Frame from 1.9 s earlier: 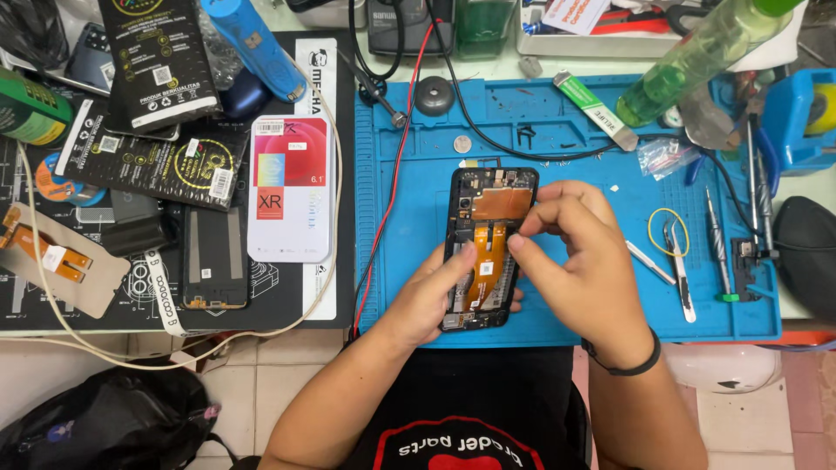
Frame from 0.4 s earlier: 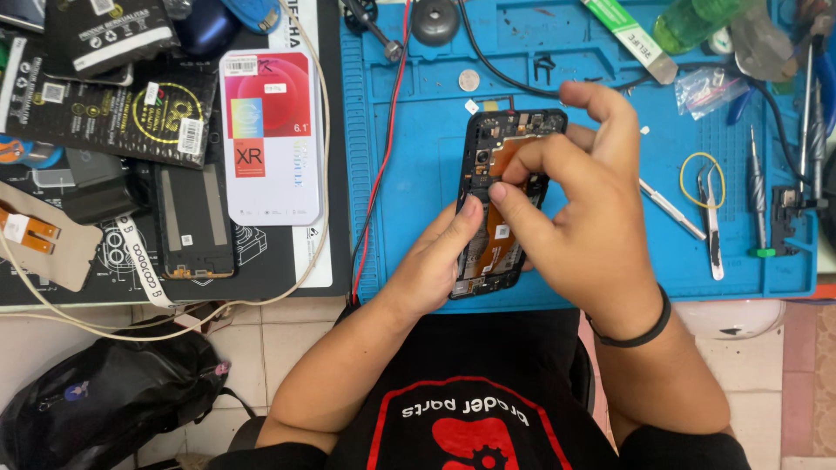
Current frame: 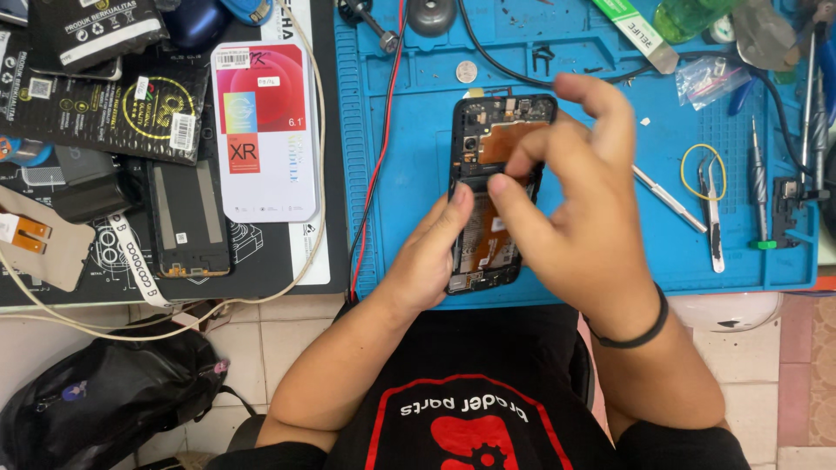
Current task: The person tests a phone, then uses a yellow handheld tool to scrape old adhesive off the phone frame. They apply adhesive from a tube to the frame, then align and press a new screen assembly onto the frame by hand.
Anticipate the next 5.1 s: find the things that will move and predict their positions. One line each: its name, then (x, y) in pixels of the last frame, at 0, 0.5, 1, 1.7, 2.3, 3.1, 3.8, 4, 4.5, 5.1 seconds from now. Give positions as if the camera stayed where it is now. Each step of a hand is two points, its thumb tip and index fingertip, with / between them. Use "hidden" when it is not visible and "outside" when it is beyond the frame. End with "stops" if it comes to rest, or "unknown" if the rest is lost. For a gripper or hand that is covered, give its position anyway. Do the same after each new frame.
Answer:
black phone frame: (494, 193) (468, 176) (475, 181) (466, 206) (458, 214) (477, 198) (693, 124) (718, 126) (534, 246) (540, 235)
green-backed screen assembly with orange flex cable: hidden hidden hidden hidden hidden (444, 224) (461, 217) (425, 212) (264, 173) (378, 175)
left hand: (457, 185)/(505, 172) (411, 163)/(498, 159) (479, 230)/(473, 151) (482, 286)/(479, 182) (482, 306)/(469, 192) (476, 296)/(466, 190) (471, 293)/(459, 181) (417, 257)/(440, 195) (214, 213)/(292, 155) (372, 198)/(387, 163)
right hand: (507, 189)/(525, 178) (486, 277)/(505, 246) (483, 290)/(513, 203) (504, 314)/(536, 216) (502, 326)/(537, 236) (518, 315)/(561, 205) (656, 286)/(657, 189) (717, 257)/(676, 175) (590, 191)/(553, 216) (585, 224)/(603, 192)

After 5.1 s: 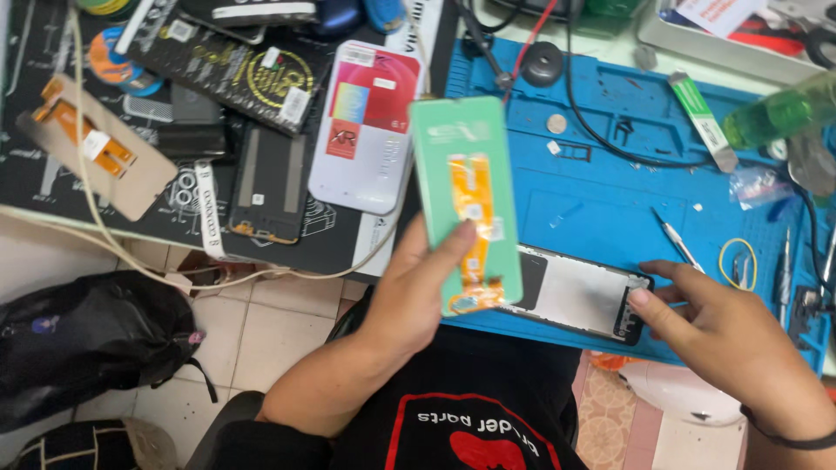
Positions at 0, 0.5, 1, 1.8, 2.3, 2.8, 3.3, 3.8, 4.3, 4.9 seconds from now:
black phone frame: (572, 295) (545, 290) stops
green-backed screen assembly with orange flex cable: (466, 206) (466, 208) (376, 131) (355, 144) stops
yellow adhesive tube: hidden hidden hidden hidden hidden hidden (619, 310) (616, 396) (624, 397) (659, 418)
small white tube cap: hidden hidden hidden hidden hidden hidden (537, 339) (549, 404) (555, 398) hidden
left hand: (465, 226)/(479, 198) (462, 246)/(468, 203) (433, 435)/(451, 421) (520, 444)/(503, 447) (469, 323)/(440, 314) (454, 300)/(433, 291) (563, 355)/(574, 289) (579, 432)/(597, 370) (594, 414)/(582, 397) (585, 399)/(583, 416)
right hand: (632, 297)/(650, 272) (511, 248)/(498, 210) (399, 154)/(401, 130) outside unknown

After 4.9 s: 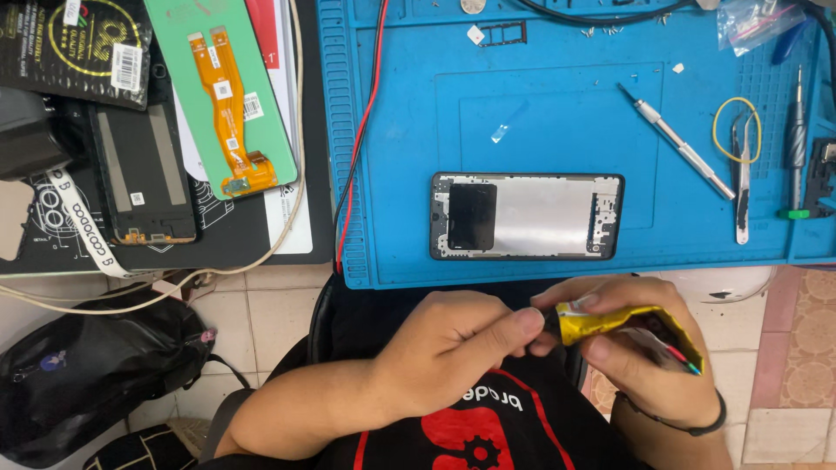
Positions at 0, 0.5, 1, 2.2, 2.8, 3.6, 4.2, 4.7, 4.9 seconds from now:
yellow adhesive tube: (627, 329) (634, 311) (731, 223) (522, 212) (512, 215) (509, 215) (507, 215) stops
small white tube cap: hidden hidden (439, 80) hidden hidden hidden (470, 23) stops
left hand: (536, 331)/(541, 347) (541, 312)/(512, 339) (462, 102)/(420, 41) (459, 251)/(390, 135) (455, 251)/(390, 135) (457, 242)/(380, 123) (456, 233)/(371, 110) stops
right hand: (598, 345)/(599, 302) (613, 332)/(614, 294) (726, 239)/(714, 225) (496, 224)/(514, 189) (488, 228)/(508, 190) (490, 226)/(504, 190) (490, 227)/(504, 188) (488, 224)/(503, 186) (487, 218)/(504, 182)

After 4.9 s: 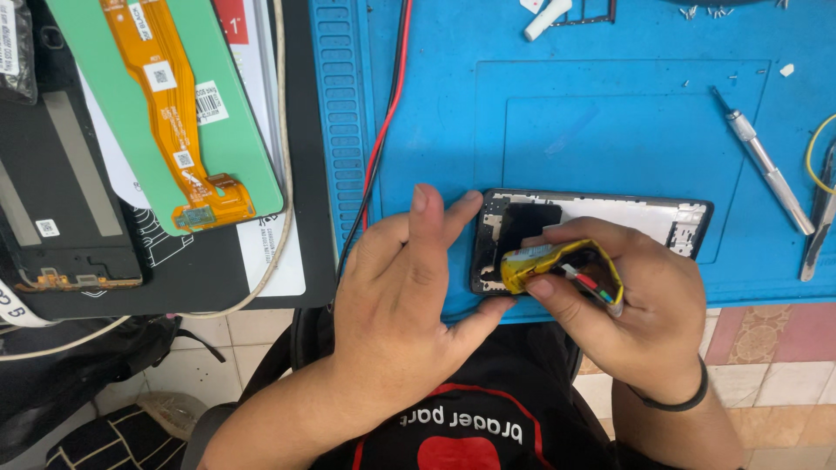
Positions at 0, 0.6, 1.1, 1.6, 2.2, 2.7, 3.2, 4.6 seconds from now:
yellow adhesive tube: (562, 268) (568, 261) (564, 263) (568, 261) (561, 279) (663, 206) (588, 208) (580, 216)
left hand: (505, 299)/(427, 172) (508, 298)/(434, 178) (506, 298)/(434, 181) (507, 303)/(438, 185) (504, 304)/(440, 185) (508, 314)/(424, 186) (509, 307)/(417, 188) (507, 303)/(416, 175)
right hand: (537, 277)/(561, 233) (542, 267)/(565, 227) (537, 271)/(560, 231) (541, 270)/(566, 230) (538, 291)/(556, 243) (605, 211)/(649, 173) (546, 212)/(593, 167) (540, 208)/(592, 172)

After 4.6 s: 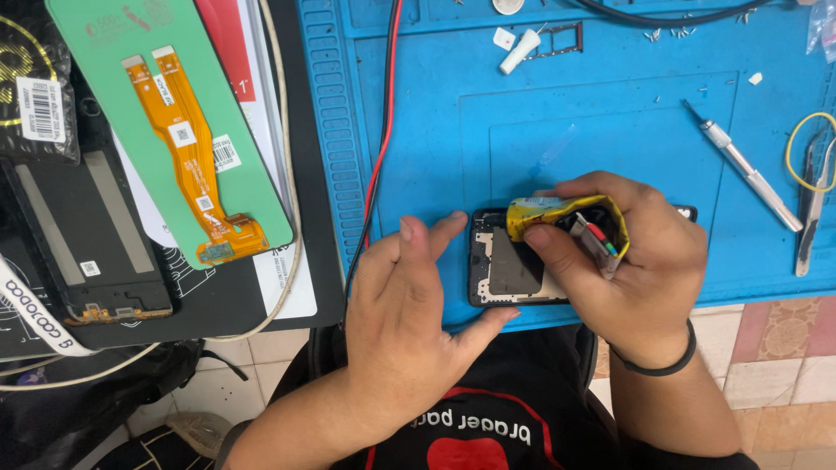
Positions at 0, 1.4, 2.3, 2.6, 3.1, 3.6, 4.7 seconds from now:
black phone frame: (542, 265) (542, 265) (591, 248) (588, 234) stops
yellow adhesive tube: (568, 226) (746, 262) (677, 287) (565, 287) (551, 287) stops
left hand: (507, 310)/(408, 204) (506, 335)/(405, 225) (527, 366)/(507, 296) (520, 356)/(519, 286) (519, 354)/(512, 293) stops
right hand: (531, 220)/(575, 184) (690, 260)/(742, 245) (633, 272)/(701, 264) (532, 276)/(590, 257) (521, 272)/(574, 255) (521, 273)/(571, 260) (526, 277)/(577, 264)

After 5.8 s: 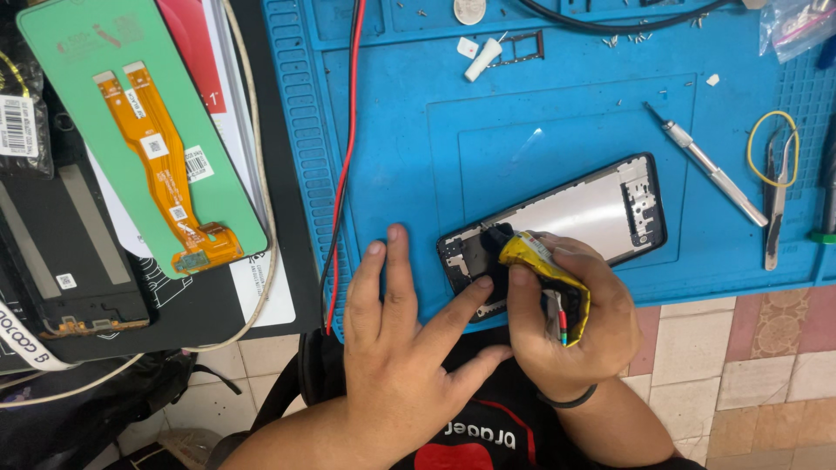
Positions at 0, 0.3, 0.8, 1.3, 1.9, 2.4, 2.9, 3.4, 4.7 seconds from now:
yellow adhesive tube: (543, 277) (538, 279) (547, 276) (560, 272) (566, 270) (580, 265) (593, 261) (602, 258) (620, 251)
right hand: (521, 258)/(567, 250) (515, 263)/(561, 252) (528, 259)/(572, 252) (535, 253)/(588, 248) (544, 251)/(596, 248) (554, 248)/(605, 246) (565, 243)/(617, 243) (576, 242)/(625, 243) (597, 235)/(646, 236)

